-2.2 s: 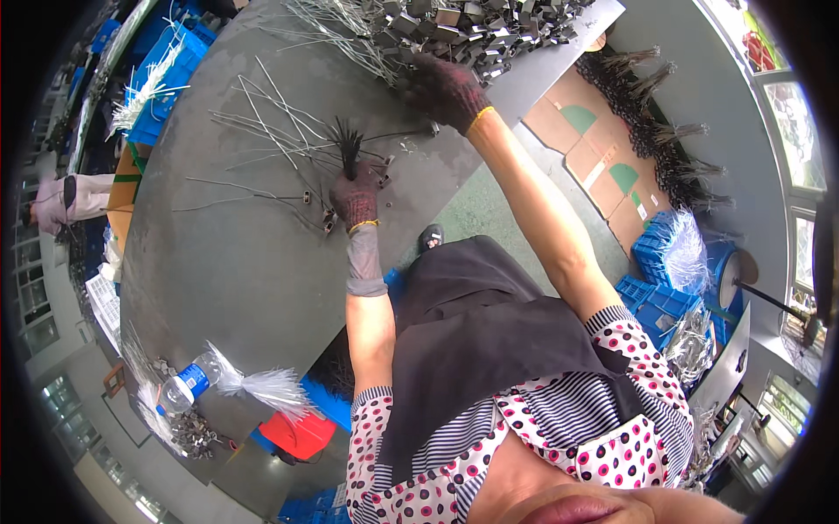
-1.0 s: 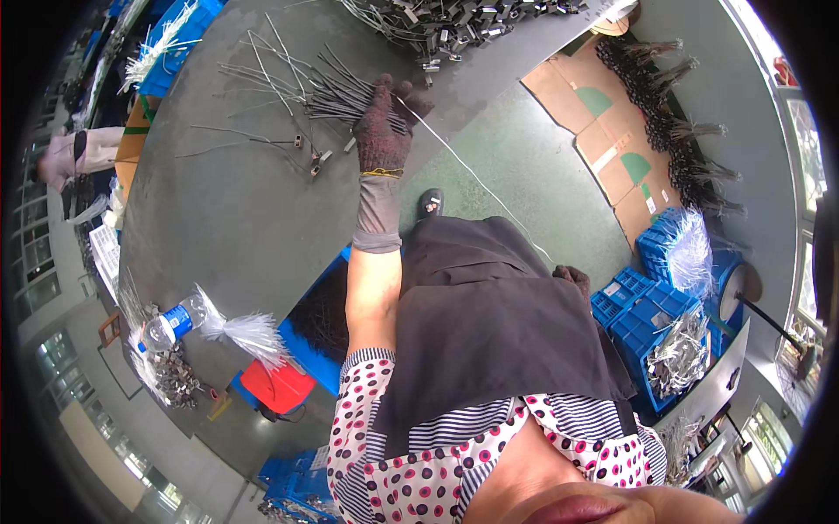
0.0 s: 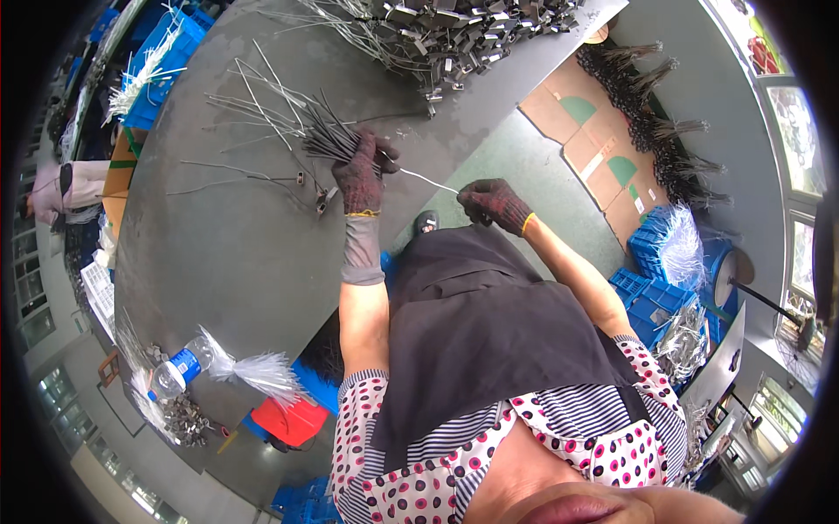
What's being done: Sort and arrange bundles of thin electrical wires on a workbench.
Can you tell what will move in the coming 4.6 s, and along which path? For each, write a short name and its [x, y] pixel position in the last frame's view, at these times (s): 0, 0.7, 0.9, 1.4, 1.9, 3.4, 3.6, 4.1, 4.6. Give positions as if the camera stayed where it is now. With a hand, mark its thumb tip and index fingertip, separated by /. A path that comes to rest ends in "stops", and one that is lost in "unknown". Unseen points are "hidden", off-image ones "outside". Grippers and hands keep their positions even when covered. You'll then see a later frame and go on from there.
bundle of black sleeves: [336, 140] [348, 117] [341, 111] [342, 119] [337, 134] [352, 142] [343, 155] [299, 179] [393, 177]
thin wire with metal clip: hidden hidden hidden hidden hidden [488, 206] [463, 197] [453, 204] [379, 148]
left hand: [370, 134]/[380, 139] [380, 136]/[374, 115] [375, 113]/[380, 119] [382, 125]/[384, 129] [346, 140]/[339, 145] [383, 128]/[394, 119] [380, 144]/[390, 137] [333, 147]/[346, 146] [415, 176]/[427, 170]
right hand: [462, 193]/[461, 200] [389, 129]/[380, 83] [416, 41]/[406, 50] [390, 148]/[398, 138] [431, 35]/[414, 50] [567, 269]/[566, 276] [556, 251]/[555, 258] [562, 259]/[562, 266] [460, 196]/[456, 212]

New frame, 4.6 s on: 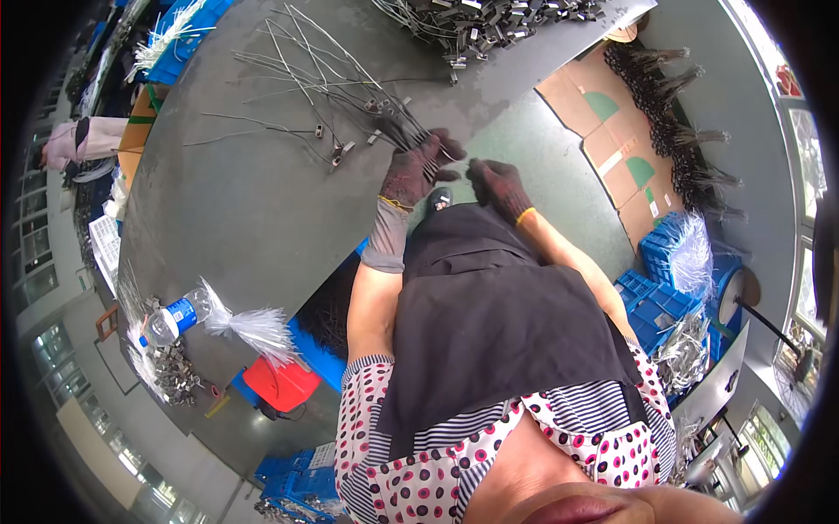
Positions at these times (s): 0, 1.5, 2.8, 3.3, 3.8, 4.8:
bundle of black sleeves: [410, 136] [398, 89] [407, 73] [382, 99] [376, 96] [285, 137]
thin wire with metal clip: hidden hidden [493, 157] [488, 145] [430, 93] hidden
left hand: [433, 136]/[445, 134] [408, 94]/[389, 104] [443, 77]/[453, 73] [420, 83]/[433, 81] [413, 76]/[418, 77] [307, 127]/[320, 135]
right hand: [475, 162]/[470, 179] [431, 57]/[444, 60] [543, 277]/[543, 279] [555, 233]/[558, 242] [509, 138]/[508, 146] [468, 27]/[484, 33]

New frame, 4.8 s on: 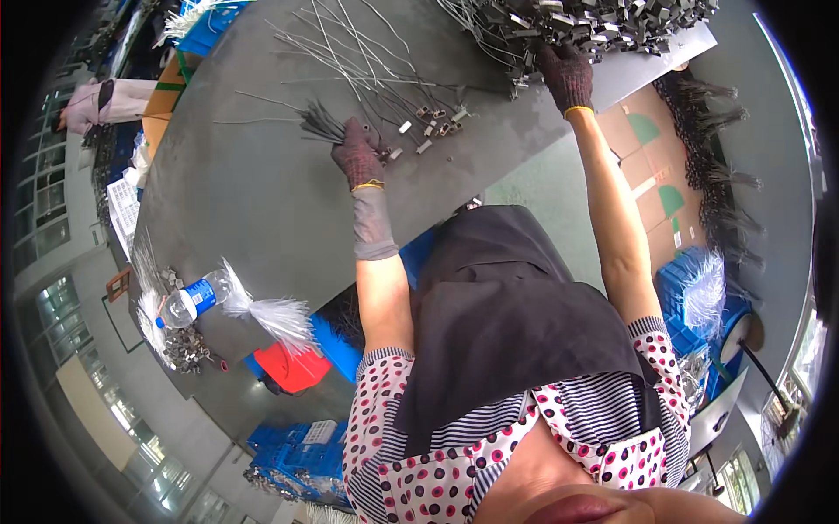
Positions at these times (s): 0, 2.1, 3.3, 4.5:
bundle of black sleeves: [328, 128] [446, 83] [391, 114] [445, 110]
thin wire with metal clip: hidden [562, 186] [501, 176] [488, 139]
left hand: [353, 121]/[366, 130] [488, 81]/[499, 77] [432, 112]/[445, 120] [472, 113]/[481, 116]
right hand: [538, 43]/[551, 51] [589, 297]/[582, 305] [565, 255]/[563, 251] [531, 179]/[526, 182]

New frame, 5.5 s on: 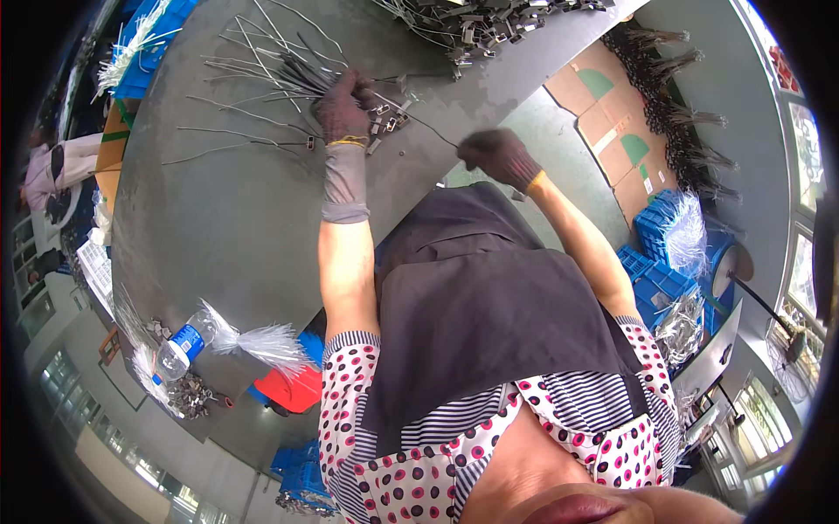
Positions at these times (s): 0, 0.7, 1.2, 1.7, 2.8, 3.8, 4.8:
bundle of black sleeves: [308, 80] [265, 116] [381, 109] [424, 100] [403, 125] [329, 120] [371, 94]
thin wire with metal clip: hidden hidden hidden [474, 125] [420, 109] hidden hidden
left hand: [348, 72]/[355, 77] [302, 100]/[303, 106] [415, 109]/[420, 109] [458, 104]/[464, 102] [433, 119]/[443, 122] [338, 121]/[344, 131] [412, 87]/[424, 83]
right hand: [469, 157]/[467, 159] [444, 52]/[437, 27] [451, 46]/[446, 30] [540, 217]/[536, 223] [500, 181]/[501, 193] [451, 36]/[457, 22] [550, 262]/[548, 262]

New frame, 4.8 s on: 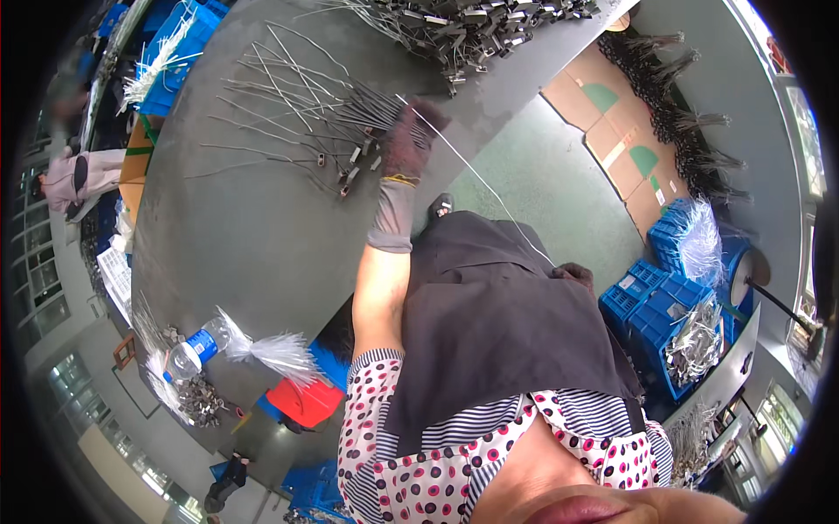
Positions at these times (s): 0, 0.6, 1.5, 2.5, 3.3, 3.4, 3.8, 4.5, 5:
bundle of black sleeves: [378, 113] [415, 130] [358, 121] [390, 94] [407, 124] [441, 135] [390, 105] [384, 109] [439, 122]
thin wire with metal clip: [482, 181] [454, 150] hidden hidden hidden hidden hidden hidden hidden
thin wire with metal clip: hidden hidden hidden [501, 186] [491, 181] [455, 135] [415, 116] hidden hidden
left hand: [414, 104]/[425, 102] [445, 134]/[454, 132] [378, 119]/[379, 127] [424, 91]/[431, 84] [454, 138]/[458, 128] [467, 144]/[476, 142] [417, 106]/[423, 111] [388, 118]/[377, 123] [467, 131]/[467, 137]
right hand: [558, 273]/[556, 274] [539, 216]/[537, 218] [448, 75]/[457, 61] [564, 293]/[562, 294] [554, 243]/[558, 253] [534, 211]/[536, 226] [488, 170]/[491, 184] [465, 70]/[487, 57] [510, 145]/[511, 135]

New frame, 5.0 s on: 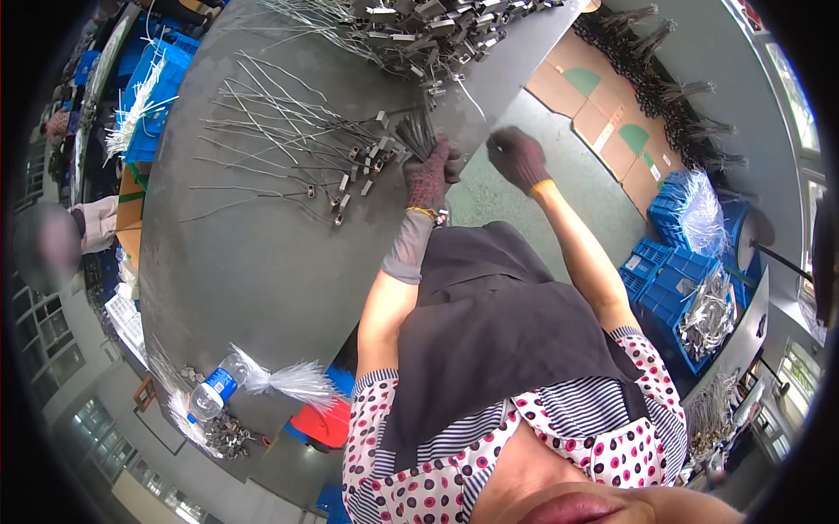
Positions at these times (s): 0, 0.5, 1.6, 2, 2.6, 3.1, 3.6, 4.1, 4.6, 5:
bundle of black sleeves: [418, 136] [444, 120] [372, 126] [383, 128] [388, 134] [456, 128] [418, 137] [419, 164] [416, 165] [391, 164]
thin wire with metal clip: [461, 86] [514, 174] [440, 151] hidden hidden hidden hidden hidden hidden hidden
thin wire with metal clip: hidden hidden hidden hidden [450, 80] [508, 172] [522, 198] [510, 198] [451, 173] [329, 131]
left hand: [448, 142]/[448, 147] [475, 124]/[483, 119] [407, 126]/[419, 123] [408, 123]/[411, 131] [414, 140]/[421, 134] [487, 139]/[489, 137] [451, 135]/[456, 129] [452, 161]/[457, 155] [449, 163]/[457, 159] [418, 160]/[420, 153]
right hand: [493, 149]/[493, 138] [567, 282]/[563, 279] [512, 193]/[509, 203] [423, 94]/[433, 96] [452, 118]/[458, 112] [565, 281]/[561, 281] [577, 306]/[574, 300] [579, 281]/[573, 277] [517, 217]/[511, 222] [437, 139]/[429, 158]

